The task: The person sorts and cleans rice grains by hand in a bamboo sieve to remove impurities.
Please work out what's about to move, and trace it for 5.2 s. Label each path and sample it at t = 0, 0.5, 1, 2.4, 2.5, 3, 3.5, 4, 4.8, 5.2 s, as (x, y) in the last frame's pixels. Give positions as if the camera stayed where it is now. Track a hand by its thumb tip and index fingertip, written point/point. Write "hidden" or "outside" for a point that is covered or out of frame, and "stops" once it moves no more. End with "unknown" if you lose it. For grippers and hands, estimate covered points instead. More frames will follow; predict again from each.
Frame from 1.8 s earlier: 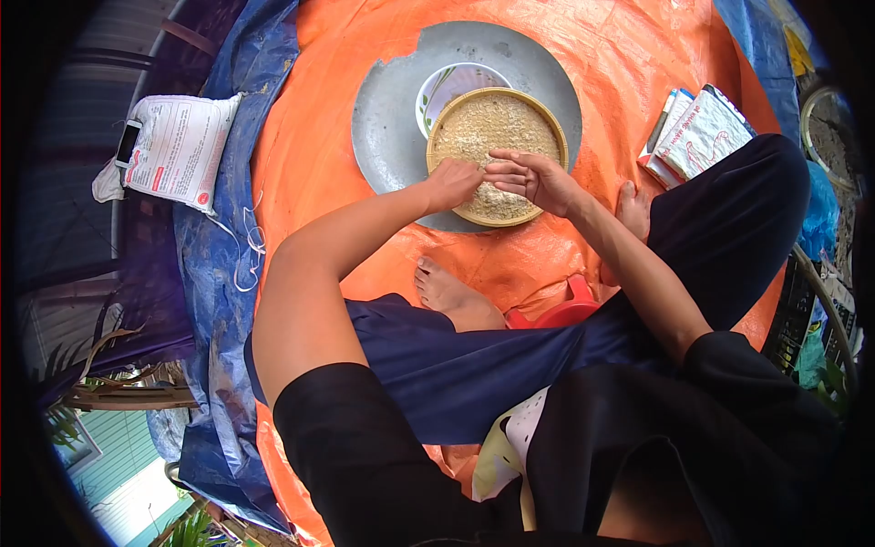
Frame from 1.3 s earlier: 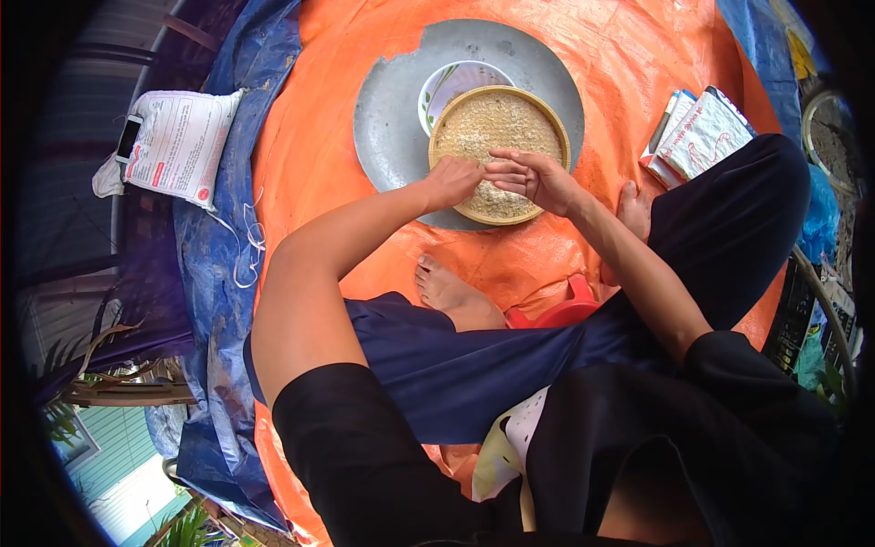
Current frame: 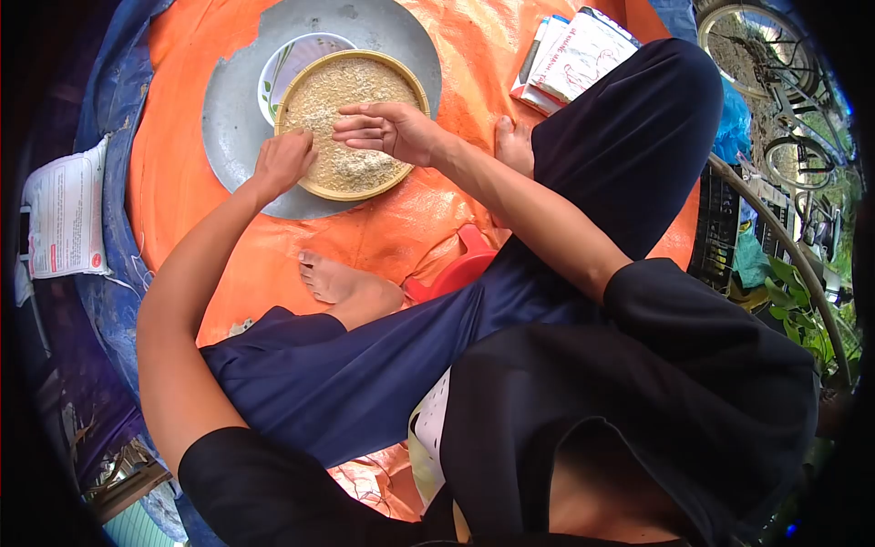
left hand: (313, 151)/(304, 149) (327, 164)/(317, 155) (332, 161)/(329, 160) (332, 155)/(326, 148) (334, 155)/(328, 148) (374, 152)/(372, 140) (375, 151)/(369, 142) (348, 160)/(351, 140) (338, 158)/(338, 155) (337, 160)/(336, 156)
right hand: (364, 106)/(343, 111) (366, 104)/(345, 110) (363, 102)/(342, 110) (368, 121)/(356, 138) (370, 122)/(358, 139) (374, 128)/(359, 142) (373, 129)/(358, 143) (390, 113)/(372, 124) stops

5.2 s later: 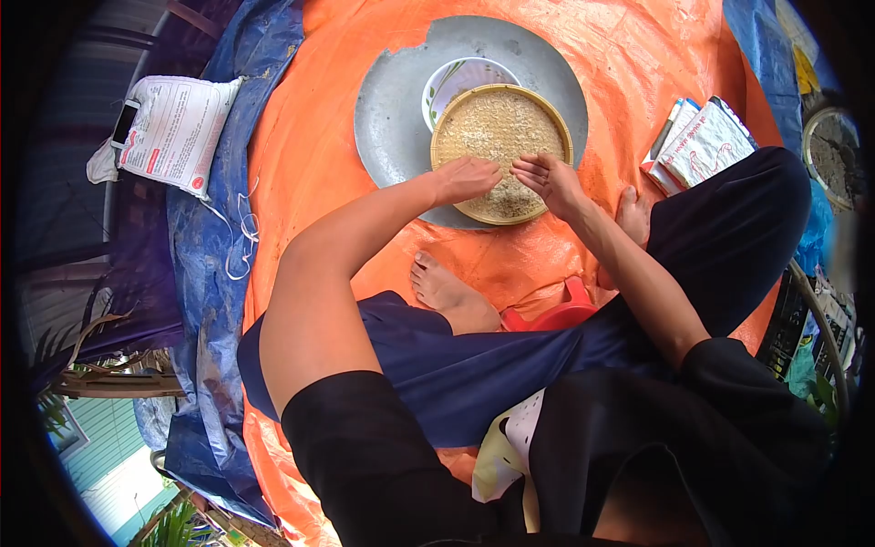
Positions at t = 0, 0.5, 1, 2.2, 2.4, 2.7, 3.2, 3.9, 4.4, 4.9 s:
left hand: (486, 182)/(486, 178) (486, 179)/(486, 176) (483, 168)/(478, 168) (484, 178)/(479, 173) (482, 174)/(478, 173) (482, 167)/(480, 167) (521, 176)/(519, 175) (481, 185)/(484, 183) (476, 184)/(481, 183) (475, 176)/(475, 174)

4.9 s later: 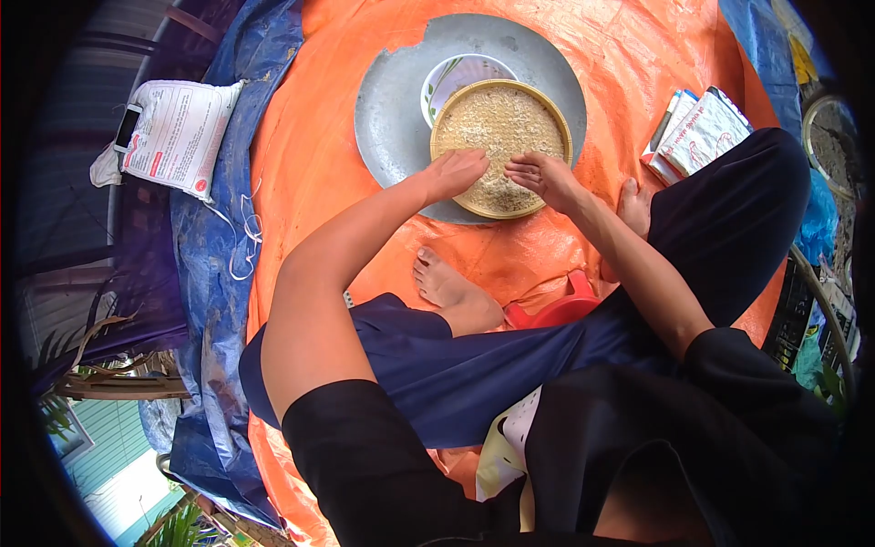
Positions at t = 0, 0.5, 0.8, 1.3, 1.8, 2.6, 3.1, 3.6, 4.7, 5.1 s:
left hand: (475, 171)/(475, 168) (473, 168)/(476, 165) (472, 170)/(475, 167) (471, 171)/(475, 169) (473, 173)/(474, 170) (480, 170)/(482, 166) (478, 166)/(486, 160) (479, 166)/(486, 161) (490, 159)/(490, 155) (464, 164)/(464, 159)

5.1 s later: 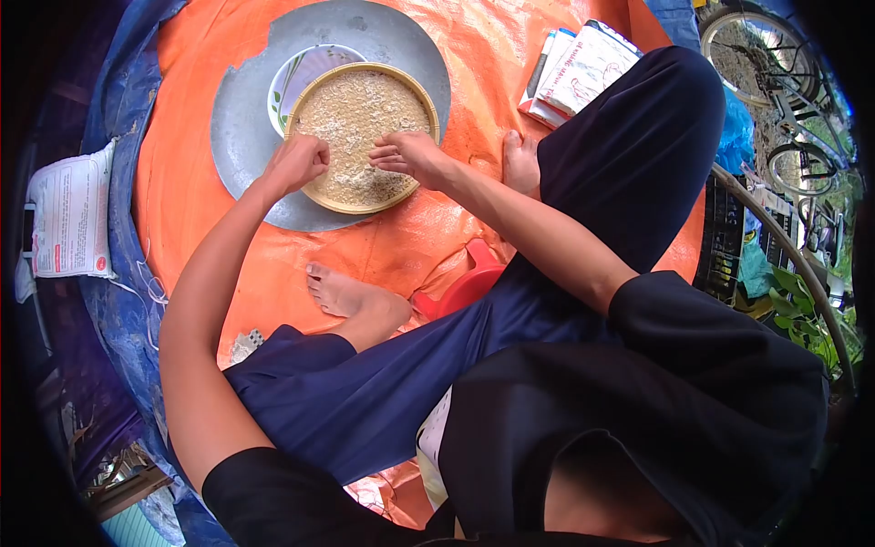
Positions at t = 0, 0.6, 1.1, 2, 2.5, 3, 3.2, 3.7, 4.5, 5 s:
left hand: (323, 167)/(322, 161) (320, 176)/(317, 175) (322, 174)/(320, 170) (379, 141)/(375, 134) (338, 136)/(334, 132) (341, 139)/(339, 134) (339, 142)/(339, 135) (350, 182)/(358, 147) (352, 195)/(354, 191) (348, 172)/(346, 168)
right hand: (386, 137)/(377, 144) (386, 135)/(378, 144) (386, 135)/(378, 144) (396, 124)/(376, 140) (393, 127)/(376, 144) (392, 129)/(377, 144) (392, 130)/(377, 144) (397, 125)/(382, 139) (404, 121)/(390, 134) (405, 121)/(391, 133)

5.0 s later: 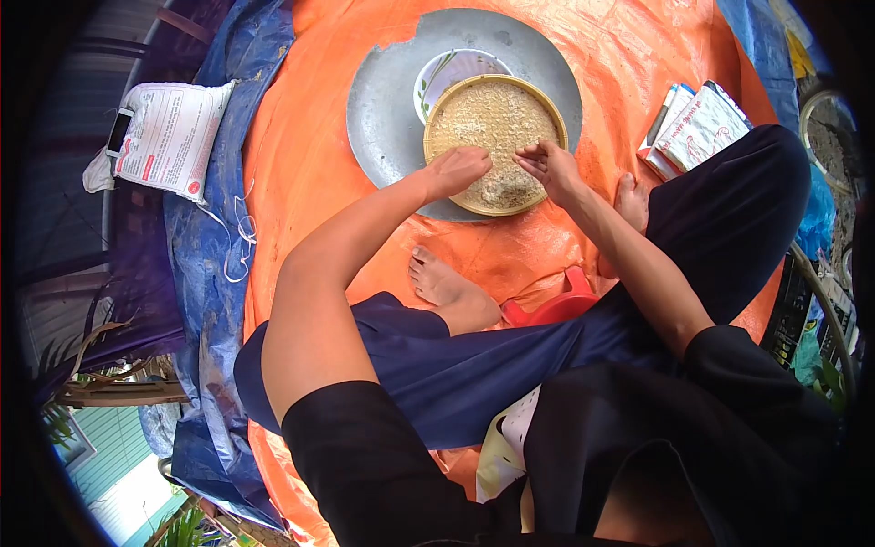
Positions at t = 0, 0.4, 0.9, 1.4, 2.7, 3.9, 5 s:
left hand: (481, 172)/(479, 168) (481, 155)/(482, 153) (478, 158)/(482, 154) (483, 147)/(484, 145) (455, 127)/(463, 134) (491, 150)/(492, 149) (493, 154)/(494, 151)

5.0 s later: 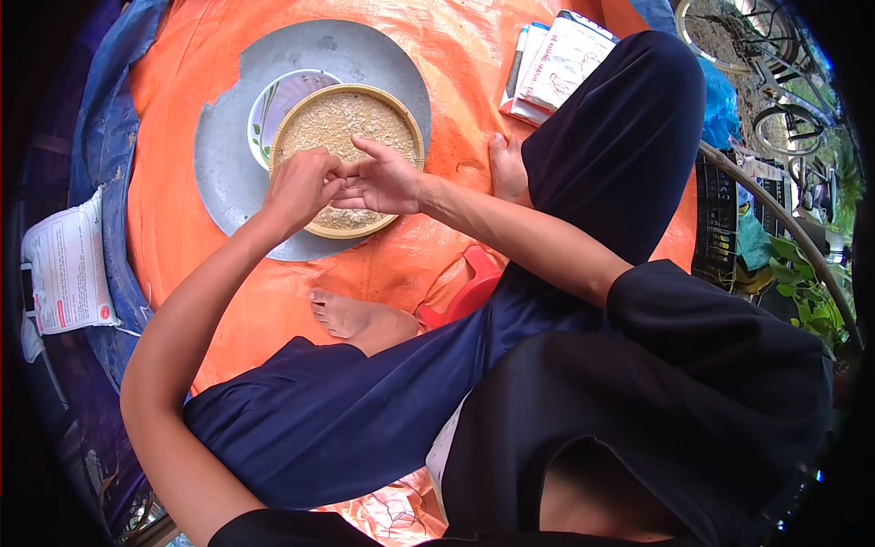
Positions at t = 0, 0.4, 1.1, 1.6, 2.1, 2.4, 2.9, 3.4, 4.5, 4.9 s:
left hand: (335, 181)/(335, 178) (320, 154)/(316, 152) (344, 183)/(339, 178) (353, 181)/(349, 180) (350, 184)/(343, 185) (350, 185)/(341, 188) (323, 168)/(314, 161) (292, 180)/(284, 179) (254, 192)/(252, 189) (253, 193)/(255, 188)
right hand: (356, 135)/(326, 178) (358, 129)/(323, 178) (358, 126)/(319, 176) (366, 122)/(325, 161) (370, 120)/(330, 161) (367, 122)/(326, 165) (360, 147)/(344, 176) (365, 143)/(357, 167) (343, 190)/(334, 205) (346, 202)/(330, 207)

